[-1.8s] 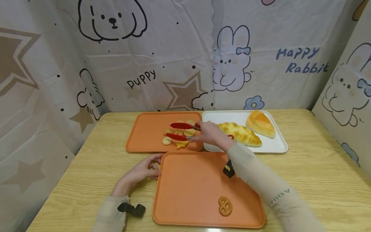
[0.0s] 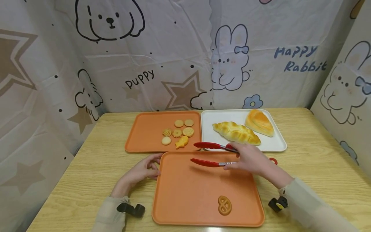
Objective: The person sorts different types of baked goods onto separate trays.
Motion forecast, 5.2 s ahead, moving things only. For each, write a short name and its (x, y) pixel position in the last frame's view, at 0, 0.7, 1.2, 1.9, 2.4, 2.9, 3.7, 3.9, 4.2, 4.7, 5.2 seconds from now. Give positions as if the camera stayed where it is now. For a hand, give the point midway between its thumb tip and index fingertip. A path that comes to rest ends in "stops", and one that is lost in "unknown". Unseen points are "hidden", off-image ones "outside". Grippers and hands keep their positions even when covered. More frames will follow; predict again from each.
red kitchen tongs: (227, 157) (240, 168) (249, 181) (258, 193) (261, 196) (259, 191) (259, 194) (254, 188) (245, 180) (238, 165) (230, 148)
brown pretzel-shaped cookie: (224, 205) (224, 205) (224, 205) (224, 205) (224, 200) (223, 204) (221, 197) (217, 192) (210, 183) (204, 167) (198, 148)
right hand: (224, 157) (237, 169) (245, 180) (254, 190) (258, 193) (255, 190) (254, 191) (251, 187) (242, 179) (235, 165) (228, 150)

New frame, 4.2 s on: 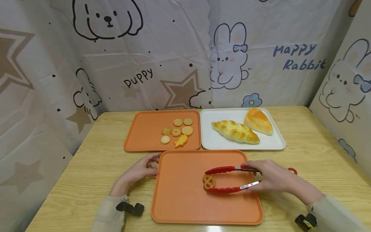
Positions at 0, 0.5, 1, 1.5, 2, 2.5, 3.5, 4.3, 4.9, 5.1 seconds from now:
red kitchen tongs: (244, 179) (237, 164) (229, 147) (219, 136) (210, 130) (200, 127) (188, 126) (193, 125) (210, 131) (218, 134)
brown pretzel-shaped cookie: (209, 182) (203, 165) (197, 147) (190, 135) (183, 126) (177, 122) (167, 122) stops
right hand: (241, 177) (234, 163) (227, 148) (219, 139) (209, 131) (199, 128) (184, 128) (192, 126) (210, 133) (217, 137)

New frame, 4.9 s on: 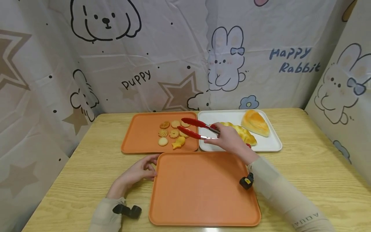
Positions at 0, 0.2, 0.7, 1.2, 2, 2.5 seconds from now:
red kitchen tongs: (208, 133) (216, 136) (238, 148) (262, 162) (301, 182) (310, 191)
right hand: (207, 135) (214, 139) (237, 151) (257, 163) (296, 181) (308, 186)

